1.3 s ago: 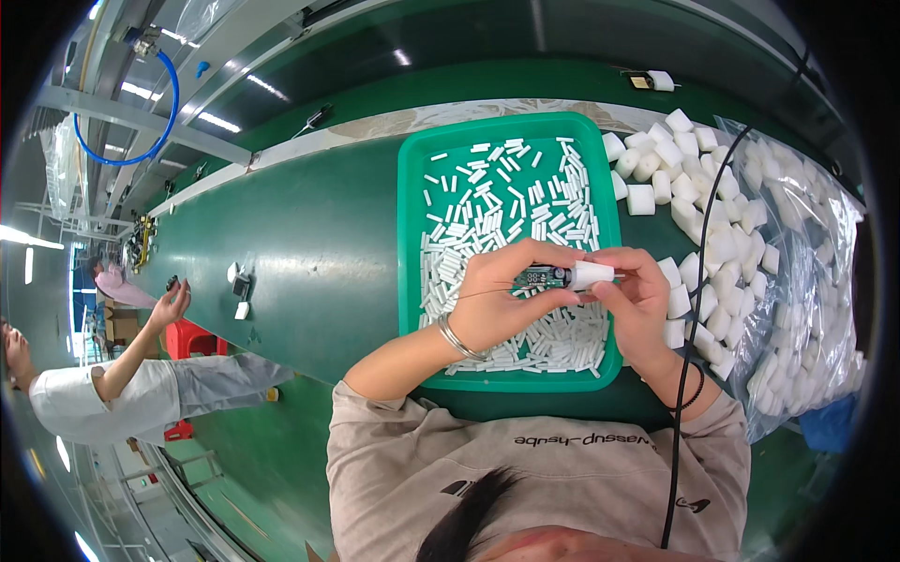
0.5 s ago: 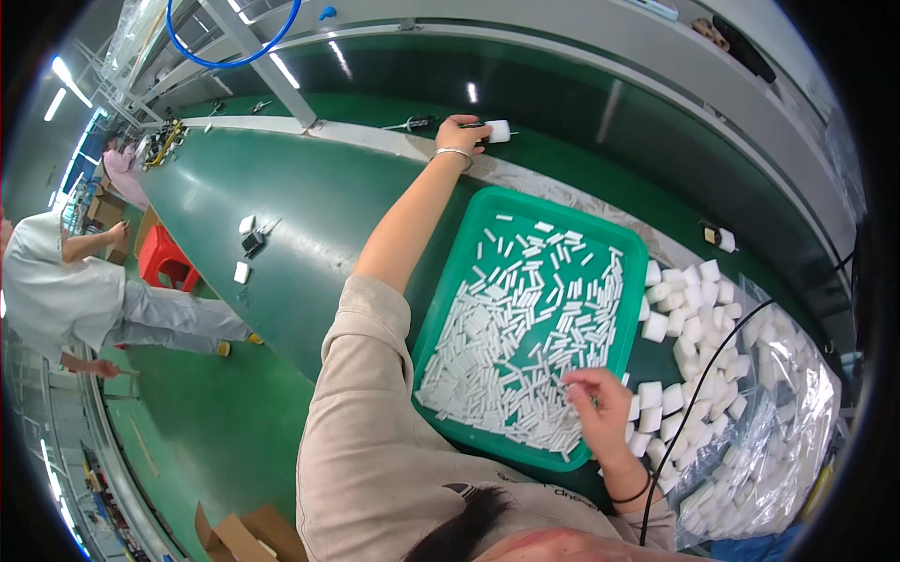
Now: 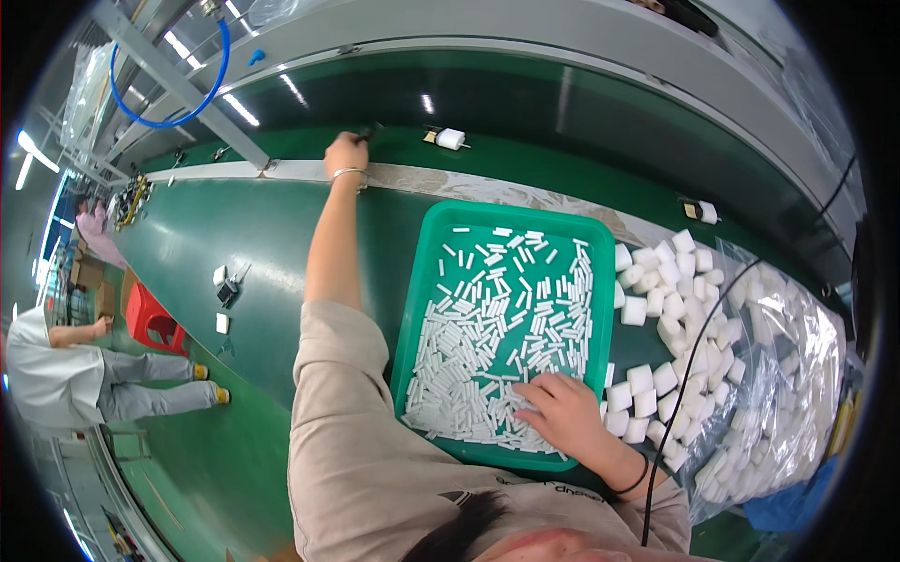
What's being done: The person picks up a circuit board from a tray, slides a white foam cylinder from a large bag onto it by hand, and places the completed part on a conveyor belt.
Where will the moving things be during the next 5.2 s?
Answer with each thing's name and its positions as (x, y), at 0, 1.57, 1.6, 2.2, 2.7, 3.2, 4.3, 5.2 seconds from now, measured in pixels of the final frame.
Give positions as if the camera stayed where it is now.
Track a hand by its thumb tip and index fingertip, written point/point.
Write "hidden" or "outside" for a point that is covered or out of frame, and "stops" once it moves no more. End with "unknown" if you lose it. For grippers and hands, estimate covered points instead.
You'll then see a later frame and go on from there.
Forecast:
circuit board assembly: (364, 135) (544, 362) (543, 361) (535, 348) (527, 333) (525, 331) (523, 348) (424, 147)
white foam cylinder: hidden hidden hidden hidden (639, 315) (609, 334) (562, 351) (445, 135)
small white tube: hidden (571, 366) (571, 366) (569, 359) (569, 336) (572, 342) hidden hidden
left hand: (365, 135)/(356, 134) (547, 378)/(556, 342) (548, 380)/(557, 344) (545, 365)/(541, 331) (546, 347)/(541, 311) (552, 352)/(547, 316) (551, 382)/(553, 348) (394, 116)/(370, 122)
right hand: (524, 411)/(523, 389) (585, 365)/(590, 355) (584, 367)/(589, 357) (595, 351)/(606, 330) (640, 326)/(648, 305) (600, 355)/(610, 325) (572, 376)/(598, 356) (550, 379)/(552, 360)

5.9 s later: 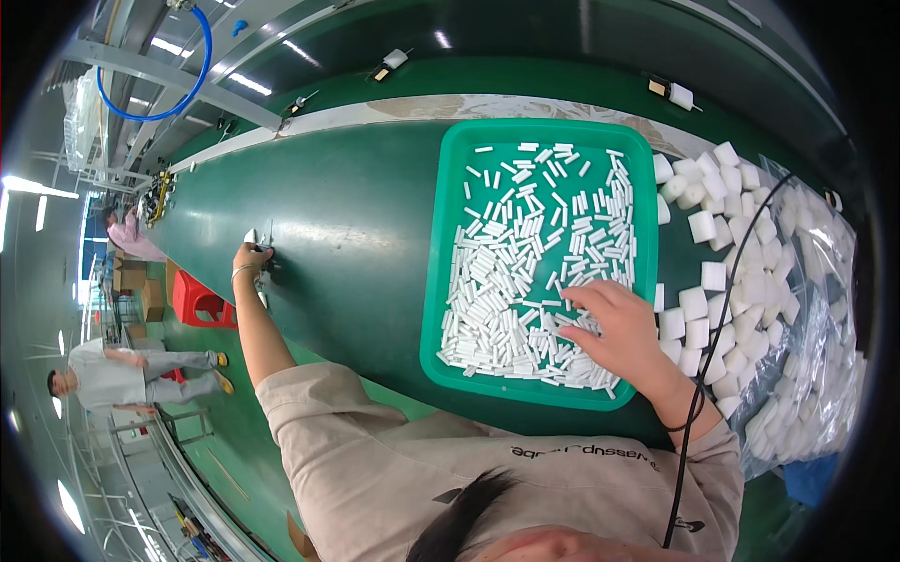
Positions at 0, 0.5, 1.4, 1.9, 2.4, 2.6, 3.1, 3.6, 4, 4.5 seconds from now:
circuit board assembly: (263, 256) (500, 164) (578, 251) (573, 250) (580, 258) (586, 275) (580, 283) (581, 248) (581, 256) (578, 244)
white foam cylinder: hidden hidden hidden hidden hidden hidden hidden hidden (716, 279) (633, 259)
small white tube: hidden hidden (628, 259) (631, 261) (617, 264) (604, 273) (601, 289) (591, 240) (598, 246) (590, 245)
left hand: (275, 245)/(257, 241) (465, 131)/(513, 128) (568, 262)/(588, 231) (565, 250)/(583, 234) (569, 255)/(583, 240) (582, 289)/(593, 255) (577, 304)/(585, 275) (576, 256)/(579, 231) (580, 263)/(585, 236) (578, 261)/(575, 220)
right hand: (574, 325)/(573, 294) (562, 331)/(569, 314) (640, 263)/(640, 252) (638, 266)/(640, 256) (632, 270)/(635, 259) (619, 282)/(622, 271) (617, 296)/(625, 283) (703, 284)/(715, 266) (713, 290)/(721, 268) (624, 263)/(627, 232)

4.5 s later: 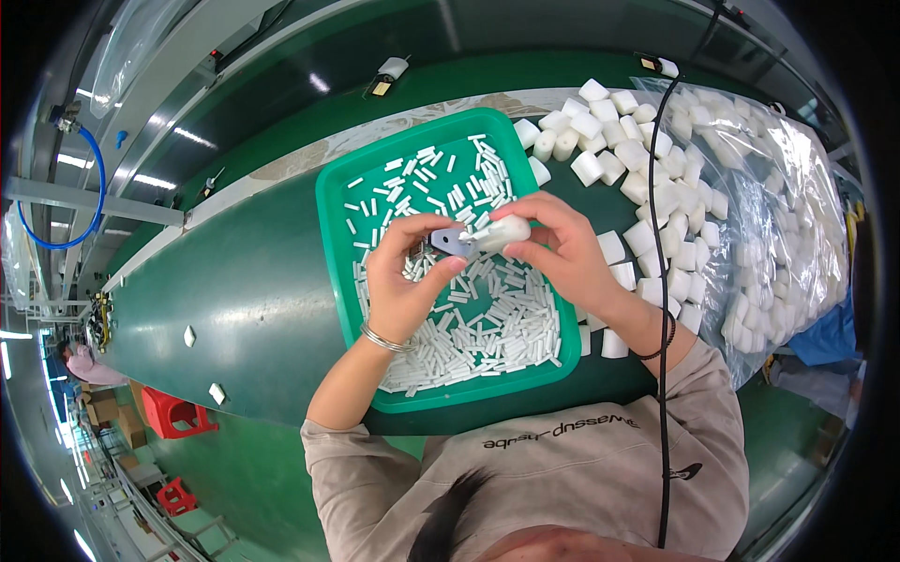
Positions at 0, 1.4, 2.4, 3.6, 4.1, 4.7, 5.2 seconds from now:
circuit board assembly: (442, 243) (447, 265) (268, 144) stops
white foam cylinder: (502, 233) (489, 259) (267, 123) stops
circuit board assembly: (210, 184) (210, 184) (195, 196) (424, 241) (435, 251) (450, 299) (464, 272)
small white tube: hidden hidden hidden (499, 218) (516, 220) (486, 282) (496, 267)
left hand: (464, 256)/(447, 219) (481, 276)/(475, 240) (220, 173)/(203, 175) (439, 241)/(439, 209) (452, 253)/(448, 223) (463, 249)/(481, 263) (485, 294)/(480, 240)
right hand: (511, 239)/(502, 208) (502, 270)/(520, 256) (491, 316)/(480, 295) (513, 241)/(505, 229) (528, 219)/(520, 211) (504, 271)/(505, 262) (520, 268)/(519, 260)

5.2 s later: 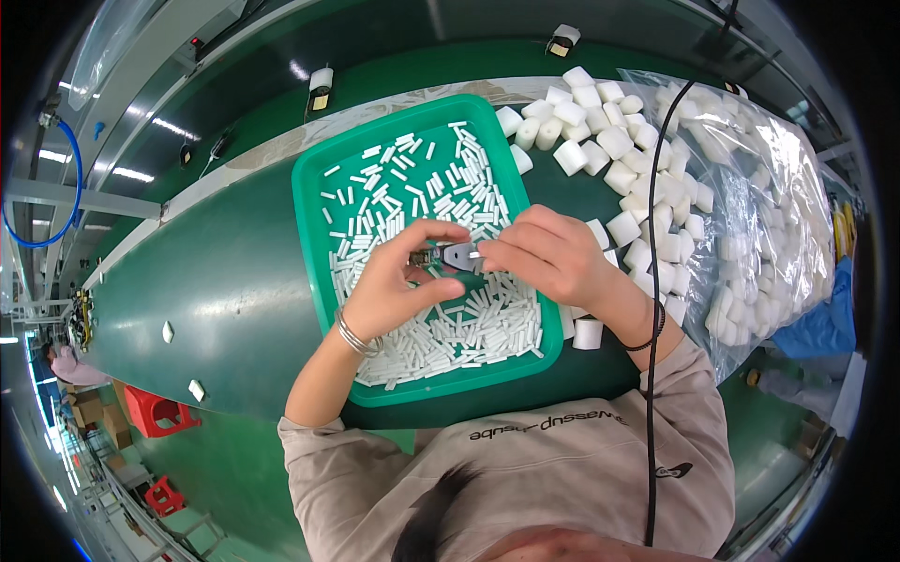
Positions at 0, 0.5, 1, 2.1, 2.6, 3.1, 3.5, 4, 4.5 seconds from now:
circuit board assembly: (443, 259) (441, 252) (418, 242) (417, 251) (237, 151) (225, 132) stops
white foam cylinder: hidden hidden (514, 187) (455, 242) (238, 129) (214, 127) stops
circuit board assembly: (219, 146) (219, 146) (219, 146) (219, 146) (219, 146) (219, 146) (322, 58) (384, 195) (389, 201)
small white tube: (477, 254) (471, 237) (451, 225) hidden hidden hidden hidden hidden hidden
left hand: (465, 281)/(461, 226) (460, 265)/(459, 242) (437, 246)/(435, 217) (455, 260)/(445, 222) (243, 142)/(246, 138) (298, 108)/(272, 91) (314, 77)/(326, 81) (405, 210)/(394, 168) (411, 219)/(393, 175)
right hand: (502, 255)/(500, 246) (530, 176)/(556, 148) (520, 201)/(522, 167) (487, 245)/(495, 228) (474, 267)/(466, 243) (480, 297)/(470, 266) (475, 281)/(474, 267) (478, 249)/(475, 242) (491, 235)/(479, 224)

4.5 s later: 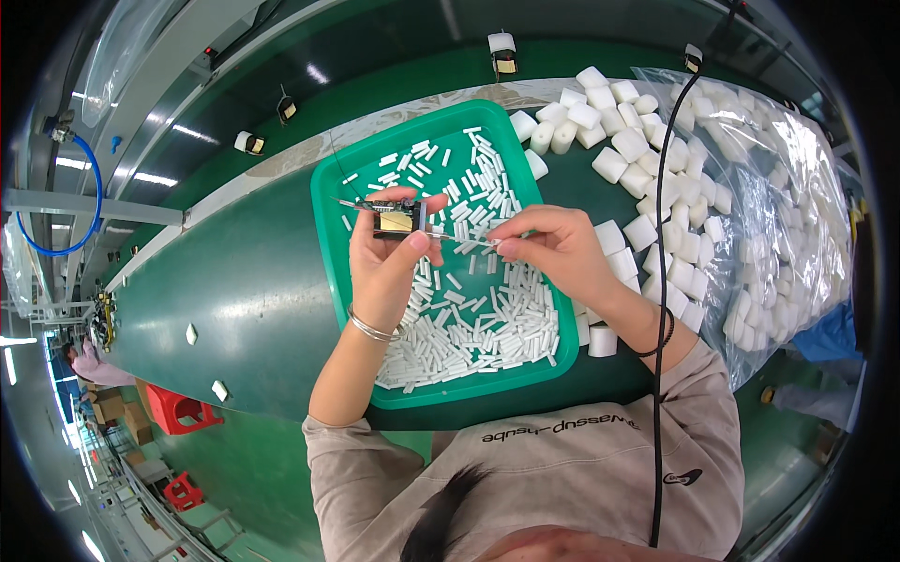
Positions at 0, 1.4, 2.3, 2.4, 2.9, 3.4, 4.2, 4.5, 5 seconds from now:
circuit board assembly: (397, 219) (445, 247) (416, 234) (413, 235) (422, 244) (436, 251) (310, 149) (221, 165) (257, 132)
white foam cylinder: hidden hidden (578, 146) (538, 183) (489, 235) (489, 243) (343, 135) (224, 149) (259, 116)
circuit board assembly: (285, 108) (285, 108) (285, 108) (285, 108) (285, 108) (285, 108) (285, 108) (285, 108) (365, 72)
small white tube: (494, 243) (489, 247) (470, 219) (468, 219) hidden hidden hidden hidden hidden
left hand: (425, 229)/(407, 185) (479, 266)/(454, 230) (450, 244)/(430, 210) (449, 247)/(426, 212) (450, 253)/(421, 219) (469, 268)/(451, 233) (335, 149)/(333, 140) (217, 147)/(218, 166) (468, 48)/(459, 33)
right hand: (505, 242)/(494, 231) (518, 244)/(519, 222) (588, 162)/(585, 122) (549, 193)/(541, 148) (504, 245)/(498, 206) (500, 259)/(513, 221) (495, 261)/(492, 227) (482, 301)/(473, 254) (518, 228)/(522, 207)

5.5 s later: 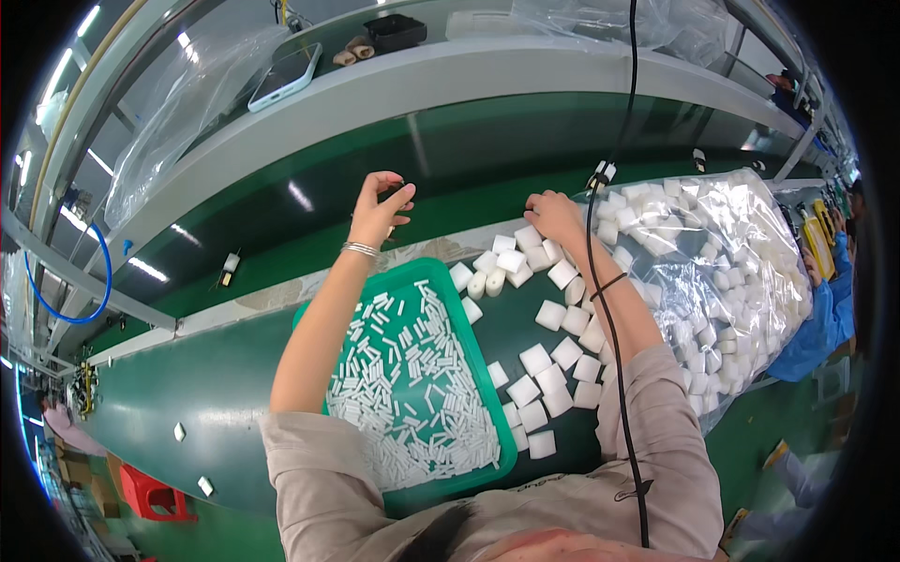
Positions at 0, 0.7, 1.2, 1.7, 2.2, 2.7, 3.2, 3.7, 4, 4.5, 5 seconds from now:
circuit board assembly: (390, 225) (369, 348) (380, 360) (364, 370) (371, 398) (397, 441) (401, 468) (422, 403) (398, 387) (397, 378) (398, 386)
white foam cylinder: hidden hidden hidden hidden hidden hidden hidden hidden (521, 275) (515, 284) (450, 374)
small white tube: hidden hidden hidden (425, 424) (453, 383) (429, 430) (445, 439) (449, 396) (431, 367) (427, 359) (423, 379)
left hand: (412, 183)/(400, 177) (363, 336)/(363, 309) (367, 354)/(370, 327) (363, 369)/(362, 349) (381, 404)/(369, 383) (404, 430)/(403, 413) (425, 457)/(406, 427) (444, 408)/(437, 377) (426, 389)/(419, 362) (418, 378)/(414, 352) (418, 392)/(394, 365)
right hand: (530, 209)/(533, 201) (457, 347)/(436, 329) (481, 446)/(464, 420) (439, 424)/(433, 414) (454, 387)/(445, 374) (449, 425)/(441, 418) (458, 439)/(456, 426) (462, 397)/(460, 379) (521, 288)/(523, 265) (521, 287)/(512, 271) (460, 379)/(453, 352)

